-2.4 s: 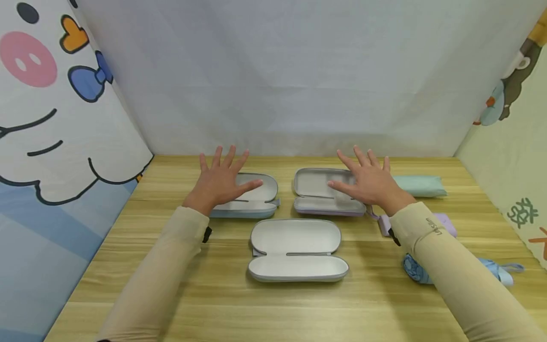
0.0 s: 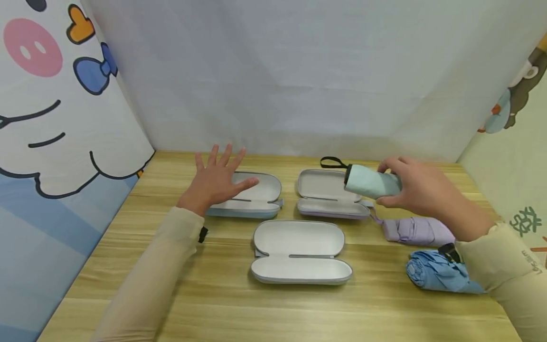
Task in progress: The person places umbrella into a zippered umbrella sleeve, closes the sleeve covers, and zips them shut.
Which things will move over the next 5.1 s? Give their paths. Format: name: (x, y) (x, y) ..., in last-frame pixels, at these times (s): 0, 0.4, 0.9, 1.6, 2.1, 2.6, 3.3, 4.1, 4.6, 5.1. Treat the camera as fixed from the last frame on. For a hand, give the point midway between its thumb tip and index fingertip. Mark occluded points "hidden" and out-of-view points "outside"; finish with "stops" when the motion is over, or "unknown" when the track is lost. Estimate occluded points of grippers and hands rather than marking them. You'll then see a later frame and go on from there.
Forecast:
mint green folded umbrella: (382, 184) (335, 219) (306, 247) (298, 268) (300, 271) (304, 268) (307, 262) stops
right hand: (369, 188) (325, 220) (296, 245) (285, 263) (292, 266) (296, 264) (299, 257) (313, 232) stops

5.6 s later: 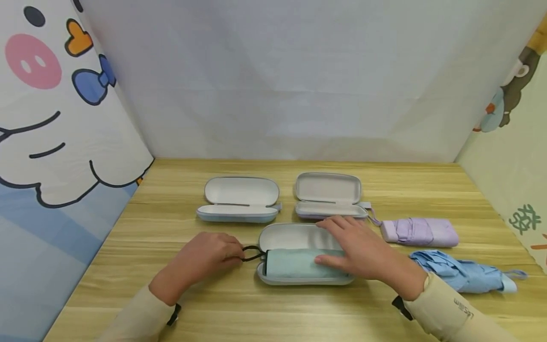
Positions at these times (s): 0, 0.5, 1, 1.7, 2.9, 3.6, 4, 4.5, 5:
mint green zippered case: (305, 255) (306, 255) (306, 255) (306, 256) (305, 258) (305, 260) (307, 260) (303, 250) (295, 231)
left hand: (243, 253) (251, 247) (262, 241) (281, 253) (280, 261) (286, 254) (283, 254) (289, 244) (284, 225)
right hand: (310, 237) (311, 237) (311, 238) (311, 239) (314, 253) (314, 255) (317, 254) (312, 245) (319, 225)

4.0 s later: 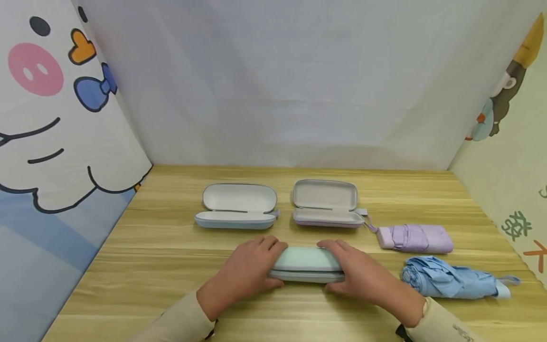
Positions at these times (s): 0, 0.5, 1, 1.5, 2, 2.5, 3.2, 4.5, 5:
mint green zippered case: (304, 265) (300, 255) (293, 236) (279, 239) (277, 230) (278, 220) (275, 213) (291, 207) (294, 205)
left hand: (281, 259) (287, 250) (282, 231) (278, 228) (271, 220) (275, 218) (280, 211) (281, 208) (269, 204)
right hand: (314, 259) (309, 251) (317, 230) (306, 240) (306, 236) (313, 226) (311, 224) (309, 207) (313, 205)

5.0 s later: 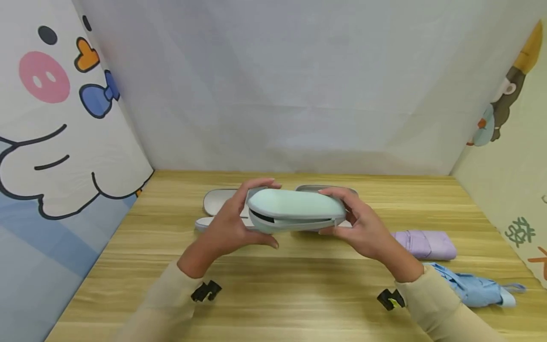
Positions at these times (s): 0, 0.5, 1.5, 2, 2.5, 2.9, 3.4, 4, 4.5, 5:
mint green zippered case: (296, 210) (294, 215) (295, 220) (289, 209) (285, 207) (275, 205) (272, 205) (267, 207) (273, 209) (278, 216)
left hand: (271, 209) (285, 214) (296, 225) (290, 213) (288, 210) (293, 208) (297, 206) (293, 204) (291, 211) (294, 219)
right hand: (314, 210) (311, 206) (314, 207) (315, 217) (319, 219) (315, 219) (315, 220) (323, 214) (316, 202) (304, 219)

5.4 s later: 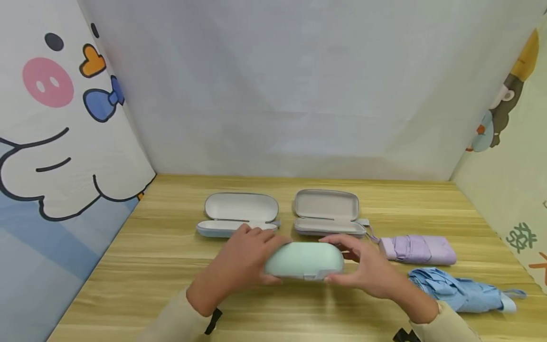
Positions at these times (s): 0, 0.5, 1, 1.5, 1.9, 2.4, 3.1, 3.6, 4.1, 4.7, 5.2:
mint green zippered case: (295, 261) (295, 275) (290, 283) stops
purple folded umbrella: (418, 250) (418, 250) (418, 250) (418, 250) (417, 249) (435, 239) (374, 217) (343, 215) (327, 227) (324, 233) (324, 235)
left hand: (283, 253) (284, 269) (281, 261) (263, 229) (258, 220) (257, 219) unknown
right hand: (315, 251) (315, 268) (353, 245) (394, 235) (394, 248) (410, 237) (356, 216) (329, 214) (316, 222) (314, 229) (328, 205)

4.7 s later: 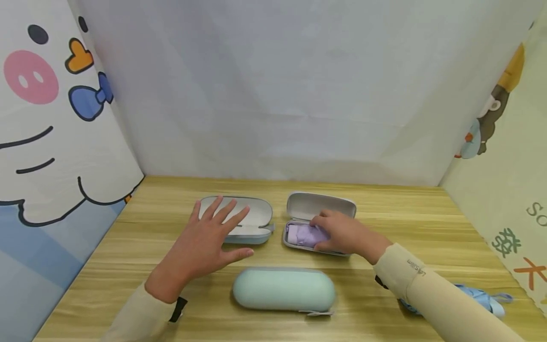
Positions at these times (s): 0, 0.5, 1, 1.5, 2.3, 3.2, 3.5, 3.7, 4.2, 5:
purple zippered case: (320, 224) (320, 224) (320, 234) (320, 236) (319, 223) (327, 225) (325, 233) (322, 232) (293, 203) (283, 200)
right hand: (308, 234) (323, 210) (323, 233) (318, 240) (318, 220) (320, 216) (312, 225) (309, 221) (329, 213) (310, 211)

